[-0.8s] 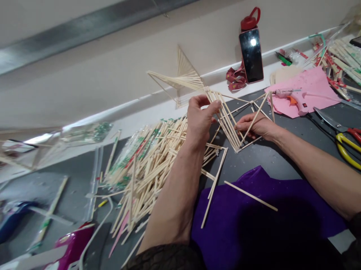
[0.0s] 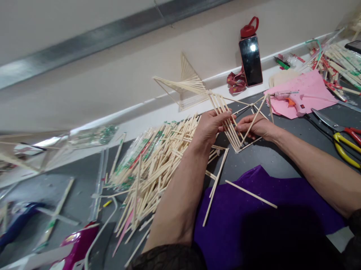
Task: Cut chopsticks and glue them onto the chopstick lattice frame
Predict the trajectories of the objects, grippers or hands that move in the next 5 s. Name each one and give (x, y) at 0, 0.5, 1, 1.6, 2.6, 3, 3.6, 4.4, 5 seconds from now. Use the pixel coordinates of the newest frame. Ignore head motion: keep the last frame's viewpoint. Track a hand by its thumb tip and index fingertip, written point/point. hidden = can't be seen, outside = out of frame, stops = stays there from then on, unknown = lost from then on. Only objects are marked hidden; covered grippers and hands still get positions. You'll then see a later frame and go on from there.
left hand: (162, 116)/(160, 116) (165, 121)/(162, 123) (165, 119)/(164, 122) (166, 119)/(164, 122) (164, 120)/(161, 119) (165, 126)/(162, 123) stops
right hand: (163, 131)/(166, 134) (163, 130)/(167, 134) (176, 143)/(172, 139) (178, 144)/(174, 142) (165, 132)/(168, 132) (164, 132)/(168, 133) (164, 132)/(168, 133) (164, 128)/(167, 129) (163, 129)/(166, 131)

